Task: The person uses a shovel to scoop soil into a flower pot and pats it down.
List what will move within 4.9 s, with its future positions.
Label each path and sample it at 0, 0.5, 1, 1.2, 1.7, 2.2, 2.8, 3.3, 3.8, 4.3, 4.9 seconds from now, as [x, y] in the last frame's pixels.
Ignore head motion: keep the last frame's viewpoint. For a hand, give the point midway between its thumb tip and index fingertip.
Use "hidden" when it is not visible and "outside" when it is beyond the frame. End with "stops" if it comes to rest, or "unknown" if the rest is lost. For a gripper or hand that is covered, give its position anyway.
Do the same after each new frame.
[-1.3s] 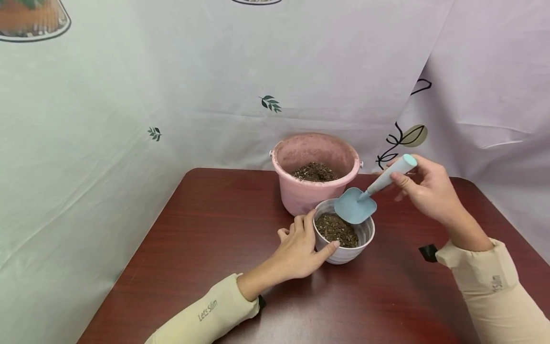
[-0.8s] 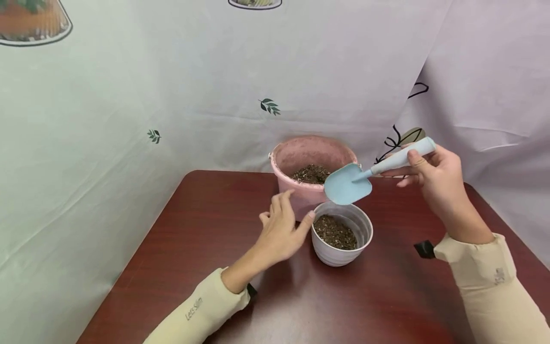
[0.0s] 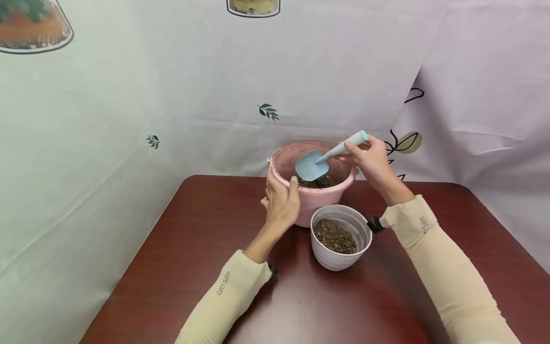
light blue garden shovel: [328, 155] [327, 158] [318, 161] [317, 163] [318, 166] [316, 171] [315, 172] [315, 170] [323, 168] [328, 167] [335, 162]
right hand: [342, 142] [335, 143] [322, 149] [322, 151] [319, 156] [318, 160] [318, 159] [322, 154] [334, 150] [344, 148] [353, 143]

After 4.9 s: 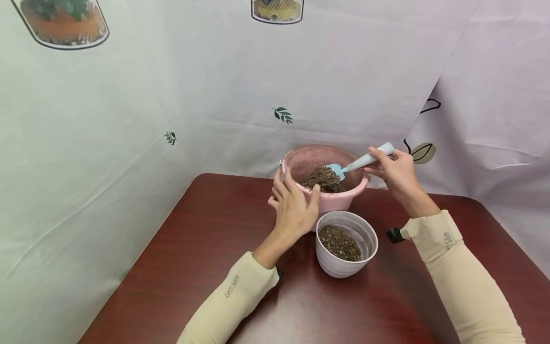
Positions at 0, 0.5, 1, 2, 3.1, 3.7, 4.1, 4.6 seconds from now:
light blue garden shovel: [349, 167] [369, 169] [389, 193] [380, 208] [383, 204] [387, 195] [384, 172] [362, 152]
left hand: [298, 175] [320, 212] [332, 233] [334, 238] [335, 238] [330, 232] [308, 203] [293, 174]
right hand: [368, 149] [394, 151] [419, 176] [398, 190] [400, 189] [412, 177] [416, 156] [385, 137]

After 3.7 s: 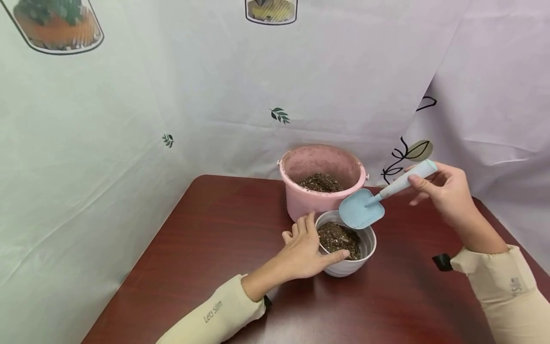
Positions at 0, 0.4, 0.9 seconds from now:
light blue garden shovel: [383, 193] [380, 170] [358, 151]
left hand: [328, 231] [305, 203] [290, 174]
right hand: [408, 175] [411, 154] [380, 135]

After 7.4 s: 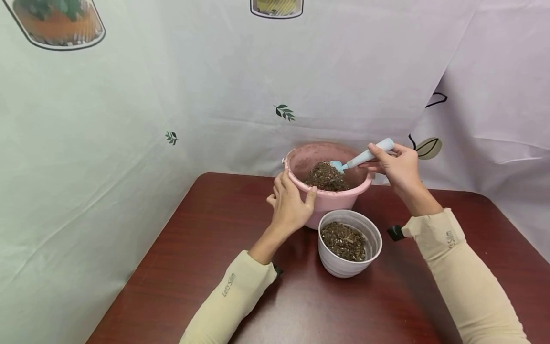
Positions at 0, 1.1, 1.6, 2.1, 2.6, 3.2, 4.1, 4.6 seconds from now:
light blue garden shovel: [349, 164] [391, 179] [387, 211] [383, 215] [388, 215] [394, 217] [398, 216] [393, 209]
left hand: [296, 176] [333, 239] stops
right hand: [368, 145] [422, 160] [413, 194] [406, 198] [410, 197] [416, 200] [417, 202] [415, 194]

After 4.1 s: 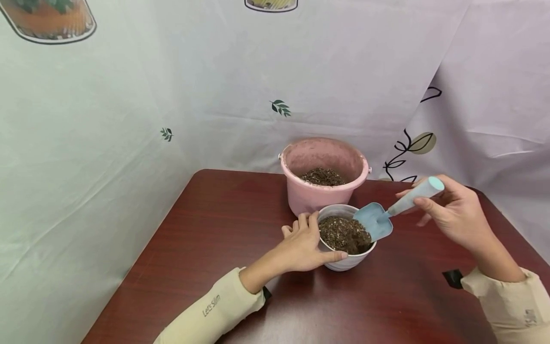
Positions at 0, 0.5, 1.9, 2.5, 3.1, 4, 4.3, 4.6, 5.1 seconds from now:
light blue garden shovel: [393, 210] [388, 203] [389, 168] [342, 152] [324, 160] [320, 169] stops
left hand: [330, 235] [330, 234] [300, 182] [292, 171] stops
right hand: [412, 196] [410, 188] [423, 152] [351, 139] [322, 149] [320, 162] [320, 163] [321, 163] [324, 152]

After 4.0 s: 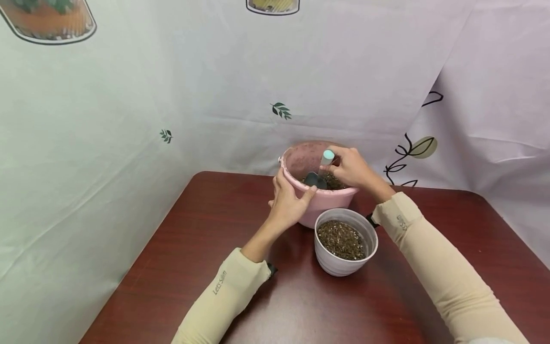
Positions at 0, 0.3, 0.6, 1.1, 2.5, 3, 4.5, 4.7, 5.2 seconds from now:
light blue garden shovel: [321, 172] [320, 173] [321, 175] [324, 173] [338, 165] [339, 165] [387, 195] [380, 206] [376, 210]
left hand: [295, 175] [295, 175] [295, 175] [295, 174] [295, 175] [295, 175] [322, 232] stops
right hand: [320, 166] [321, 167] [322, 166] [325, 156] [356, 146] [358, 145] [417, 177] [407, 189] [396, 193]

